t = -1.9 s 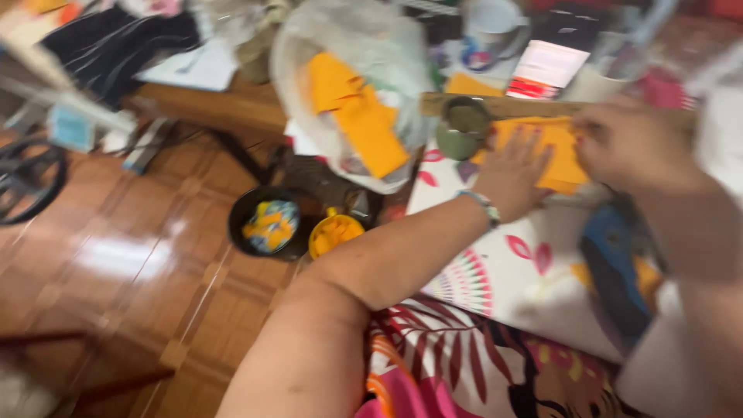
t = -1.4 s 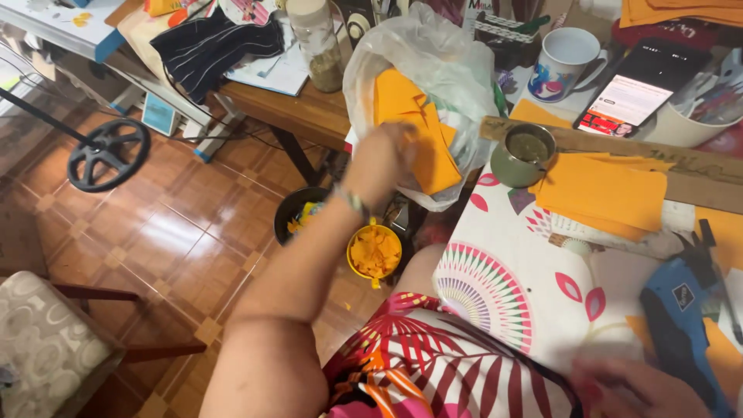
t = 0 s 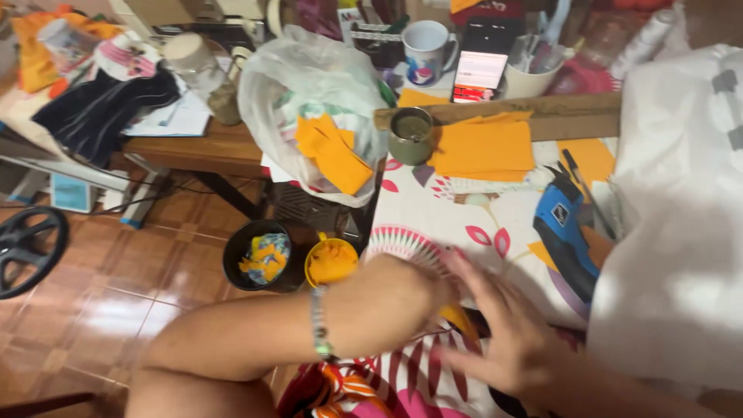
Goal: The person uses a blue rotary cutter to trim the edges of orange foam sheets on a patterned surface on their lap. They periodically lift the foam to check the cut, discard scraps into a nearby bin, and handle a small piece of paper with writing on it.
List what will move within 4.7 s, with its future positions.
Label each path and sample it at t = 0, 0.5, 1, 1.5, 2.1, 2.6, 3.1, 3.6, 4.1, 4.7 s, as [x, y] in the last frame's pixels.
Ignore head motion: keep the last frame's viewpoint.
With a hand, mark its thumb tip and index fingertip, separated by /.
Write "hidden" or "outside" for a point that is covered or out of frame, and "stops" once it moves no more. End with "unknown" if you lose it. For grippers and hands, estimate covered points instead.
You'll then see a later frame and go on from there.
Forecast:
large curved orange sheet: [457, 318] [477, 281] [464, 261] [464, 253] [467, 245] [474, 259] [462, 258] stops
white paper with handwriting: [493, 188] [493, 188] [493, 188] [493, 188] [493, 188] [493, 188] [490, 182] [486, 176] [483, 171] [512, 173]
left hand: [429, 307]/[441, 300] [466, 275]/[469, 270] [413, 224]/[412, 211] [421, 210]/[420, 201] [457, 281]/[458, 230] [453, 275]/[460, 226] [454, 201]/[453, 195] [464, 177]/[464, 174] [474, 167]/[475, 158] [476, 179]/[474, 152]
right hand: [446, 356]/[457, 255] [496, 282]/[495, 250] [517, 254]/[523, 210] [489, 274]/[489, 235] [498, 267]/[489, 235] [496, 199]/[496, 193] [480, 193]/[473, 182] [485, 181]/[490, 171] [497, 175]/[499, 176] [529, 180]/[524, 168]

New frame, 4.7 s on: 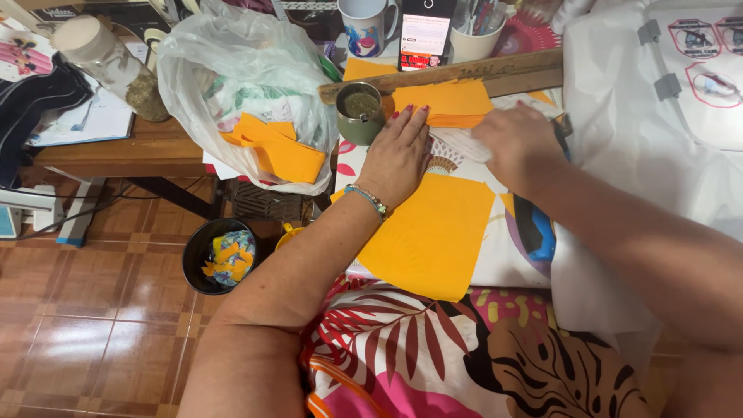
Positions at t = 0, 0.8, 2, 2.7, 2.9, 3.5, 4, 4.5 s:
large curved orange sheet: [427, 235] [427, 235] [387, 198] [386, 184] [381, 174] stops
white paper with handwriting: [467, 142] [531, 106] [428, 223] [428, 209] stops
left hand: [432, 151]/[427, 123] [433, 171]/[424, 167] [366, 228]/[376, 207] [353, 211]/[373, 193] [352, 208]/[371, 188] [392, 194]/[399, 172] stops
right hand: [484, 146]/[478, 135] [571, 106]/[594, 99] [448, 265]/[446, 264] [465, 266]/[437, 248] [470, 282]/[429, 250] [455, 271]/[442, 243] [452, 270]/[443, 242] [488, 254]/[469, 218]

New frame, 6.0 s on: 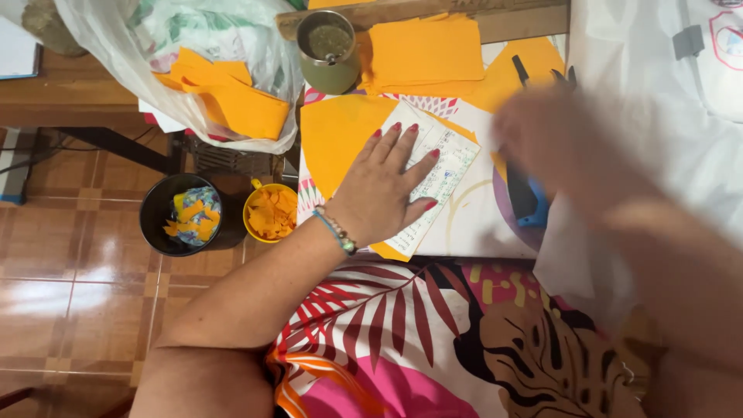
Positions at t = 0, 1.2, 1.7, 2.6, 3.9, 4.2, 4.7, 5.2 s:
pen with black cap: [521, 73] [468, 93] [464, 96] [510, 130] [311, 178] [310, 179] [381, 95] [442, 74]
left hand: [437, 204]/[436, 154] [438, 222]/[437, 163] [438, 222]/[436, 162] [442, 214]/[437, 161] [433, 200]/[422, 192] [434, 199]/[424, 192] [437, 204]/[432, 161] [440, 199]/[436, 160]
right hand: [506, 128]/[502, 129] [473, 77]/[475, 104] [469, 84]/[467, 94] [511, 119]/[506, 132] [319, 154]/[336, 179] [320, 159]/[336, 182] [384, 76]/[393, 94] [496, 37]/[487, 67]

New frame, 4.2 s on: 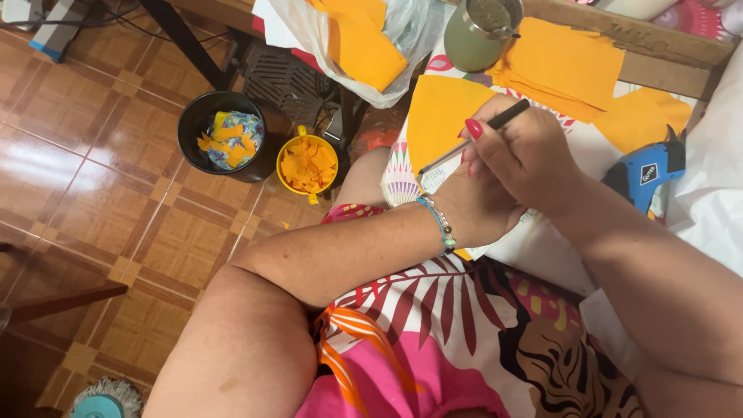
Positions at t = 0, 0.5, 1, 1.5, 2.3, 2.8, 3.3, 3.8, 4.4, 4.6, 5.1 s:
white paper with handwriting: [488, 192] [488, 192] [488, 192] [488, 192] [488, 192] [488, 192] [488, 192] [488, 192] [512, 166] [514, 166] [530, 169]
pen with black cap: [476, 136] [555, 82] [615, 83] [486, 239] [515, 286] [545, 270] [528, 246] [611, 303] [486, 247] [484, 253] [555, 240]
left hand: [534, 204]/[517, 195] [526, 211]/[536, 168] [525, 207]/[537, 168] [516, 181]/[527, 166] [516, 174]/[524, 165] [522, 164]/[529, 153] [524, 158]/[534, 147] [528, 160]/[537, 148] [489, 124]/[489, 101] [496, 130]/[493, 101] [512, 126]/[504, 119]
right hand: [473, 122]/[470, 151] [553, 65]/[550, 86] [682, 68]/[650, 95] [484, 249]/[477, 239] [520, 295]/[514, 281] [540, 276]/[538, 266] [519, 249]/[522, 242] [595, 292]/[586, 294] [507, 261]/[502, 226] [507, 262]/[502, 223] [551, 248]/[581, 195]

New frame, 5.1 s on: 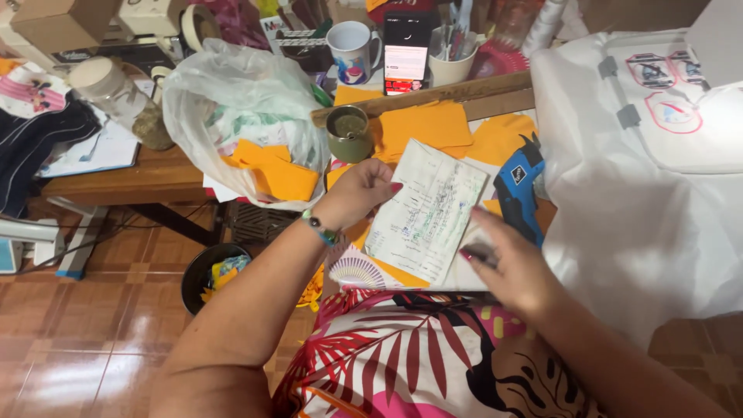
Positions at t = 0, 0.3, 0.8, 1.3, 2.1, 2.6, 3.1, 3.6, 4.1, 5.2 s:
large curved orange sheet: [366, 221] [366, 221] [366, 221] [366, 221] [390, 206] [382, 222] stops
white paper with handwriting: [424, 211] [451, 192] outside [548, 29] hidden hidden hidden hidden hidden hidden
pen with black cap: [476, 255] [512, 238] outside [557, 22] [482, 129] stops
blue and black electric cutter: [518, 192] [518, 192] [518, 192] [518, 192] [517, 197] [548, 198] [537, 238] [542, 238] [536, 231] [534, 228]
left hand: [397, 188]/[392, 185] [405, 182]/[404, 182] [402, 243]/[403, 233] [403, 231]/[403, 220] [425, 255]/[429, 217] [414, 288]/[418, 241] [429, 289]/[431, 235] stops
right hand: [464, 264]/[463, 215] [475, 243]/[497, 195] outside [583, 4]/outside [499, 210]/[527, 173] [547, 219]/[537, 196] [557, 268]/[542, 244] [565, 261]/[562, 263] [550, 257]/[539, 240] [550, 254]/[539, 235]

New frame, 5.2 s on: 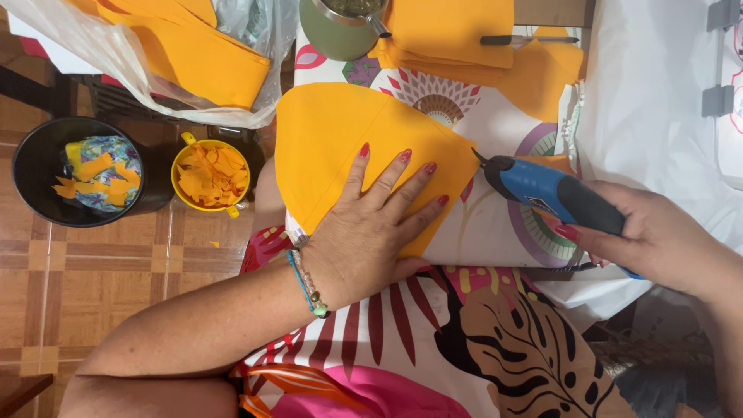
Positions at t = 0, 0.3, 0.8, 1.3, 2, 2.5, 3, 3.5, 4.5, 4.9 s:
large curved orange sheet: [371, 160] [373, 161] [372, 161] [369, 162] [363, 160] [364, 162] [367, 159] [365, 159] [371, 182] [399, 192]
blue and black electric cutter: [555, 200] [554, 200] [550, 196] [543, 193] [521, 178] [505, 163] [480, 146] [455, 127] [582, 238] [644, 252]
left hand: [426, 266]/[445, 202] [426, 267]/[447, 206] [425, 267]/[446, 207] [424, 268]/[448, 208] [427, 271]/[446, 207] [428, 271]/[446, 206] [428, 270]/[446, 207] [427, 269]/[446, 207] [418, 255]/[419, 186] [415, 259]/[449, 206]
right hand: [572, 239]/[560, 210] [572, 239]/[563, 212] [571, 238]/[559, 207] [566, 234]/[553, 204] [551, 218]/[536, 188] [542, 202]/[530, 177] [520, 188]/[507, 158] [505, 173]/[487, 129] [555, 226]/[547, 189] [590, 220]/[591, 200]

